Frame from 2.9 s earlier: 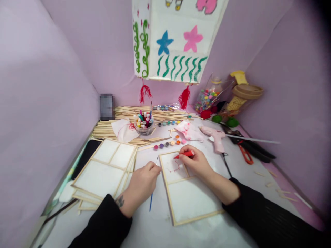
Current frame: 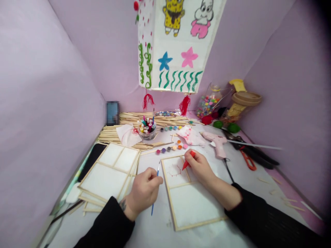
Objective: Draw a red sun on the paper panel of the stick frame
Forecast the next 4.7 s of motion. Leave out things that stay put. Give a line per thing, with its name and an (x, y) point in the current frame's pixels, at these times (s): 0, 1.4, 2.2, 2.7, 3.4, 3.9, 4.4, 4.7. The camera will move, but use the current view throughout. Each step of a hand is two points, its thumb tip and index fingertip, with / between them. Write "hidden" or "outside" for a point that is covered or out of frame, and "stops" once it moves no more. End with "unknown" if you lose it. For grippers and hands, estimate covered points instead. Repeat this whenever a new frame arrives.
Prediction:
red marker pen: (189, 161) (182, 161) (184, 158) (185, 157) (187, 157) (186, 156) (195, 151) (187, 160)
left hand: (155, 180)/(163, 183) (166, 180)/(167, 181) (166, 181)/(166, 183) (158, 177)/(166, 175) (118, 127)/(110, 116) (111, 120)/(108, 111) (160, 184)/(160, 185) (161, 187)/(168, 185)
right hand: (185, 153)/(188, 162) (176, 160)/(178, 163) (178, 155)/(180, 159) (180, 154)/(182, 157) (181, 153)/(182, 158) (182, 152)/(183, 157) (189, 152)/(188, 151) (182, 164)/(183, 161)

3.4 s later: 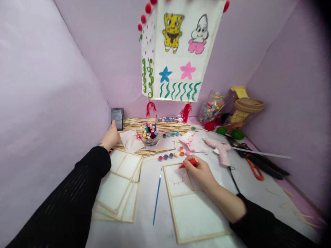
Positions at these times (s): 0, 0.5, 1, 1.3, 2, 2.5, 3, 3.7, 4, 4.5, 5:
red marker pen: (189, 163) (189, 163) (197, 158) (189, 167) (185, 168) (185, 168) (185, 168) (186, 167) stops
left hand: (121, 132)/(115, 122) (116, 126)/(112, 117) (161, 190)/(161, 192) (163, 194)/(170, 192) (166, 199)/(173, 197) stops
right hand: (183, 160)/(185, 164) (184, 159)/(185, 163) (190, 158)/(190, 158) (184, 170)/(185, 168) (183, 170)/(182, 169) (182, 170)/(182, 169) (182, 170)/(182, 169) (183, 169)/(182, 169) stops

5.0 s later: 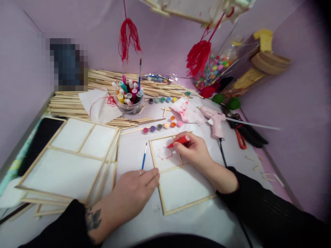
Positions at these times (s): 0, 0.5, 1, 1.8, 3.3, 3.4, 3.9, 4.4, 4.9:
red marker pen: (179, 141) (179, 141) (183, 140) (171, 153) (170, 153) (170, 153) (171, 151) (171, 149) (175, 146)
left hand: (152, 181)/(159, 177) (153, 181)/(160, 176) (153, 183)/(159, 176) (156, 188)/(157, 180) (154, 188)/(157, 180) (154, 187)/(157, 181) (152, 188)/(157, 182) (152, 188)/(156, 183) (154, 188)/(157, 181)
right hand: (175, 144)/(175, 143) (176, 144)/(175, 144) (180, 142)/(180, 141) (167, 155)/(166, 152) (166, 157)/(164, 154) (167, 157)/(165, 154) (166, 154)/(165, 151) (168, 151)/(166, 149) (171, 149)/(171, 147)

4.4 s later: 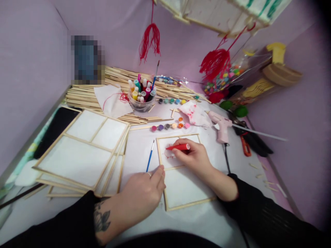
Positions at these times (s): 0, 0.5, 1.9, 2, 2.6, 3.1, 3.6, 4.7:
red marker pen: (178, 147) (182, 145) (183, 145) (181, 145) (183, 143) (187, 142) (186, 141) (189, 144)
right hand: (175, 150)/(173, 147) (178, 148)/(178, 146) (178, 147)/(178, 145) (178, 147)/(178, 145) (179, 145)/(179, 145) (183, 143)/(184, 143) (183, 143)/(183, 142) (186, 147)/(185, 146)

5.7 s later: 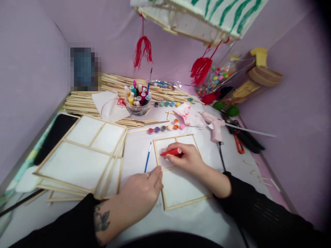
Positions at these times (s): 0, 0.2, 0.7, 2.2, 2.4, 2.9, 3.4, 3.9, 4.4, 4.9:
red marker pen: (171, 152) (173, 151) (171, 152) (174, 149) (175, 148) (173, 149) (172, 150) (172, 152) (194, 144) (175, 152)
right hand: (168, 155)/(166, 153) (169, 154)/(167, 152) (168, 155)/(167, 152) (170, 151)/(169, 149) (171, 149)/(171, 148) (169, 151)/(168, 150) (168, 152)/(167, 151) (168, 154)/(167, 153) (189, 144)/(189, 144) (170, 155)/(171, 155)

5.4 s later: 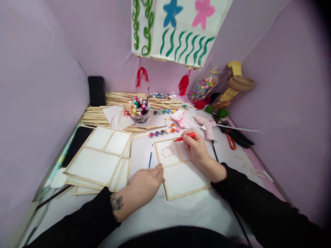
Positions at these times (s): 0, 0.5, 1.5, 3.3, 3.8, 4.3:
red marker pen: (185, 137) (180, 139) (203, 126) hidden hidden (223, 150)
left hand: (161, 178)/(162, 172) (162, 176)/(162, 172) (147, 166)/(147, 159) (192, 192)/(187, 189) (187, 190)/(183, 189) (159, 165)/(159, 168)
right hand: (182, 136)/(182, 137) (178, 141)/(175, 136) (200, 128)/(197, 124) unknown

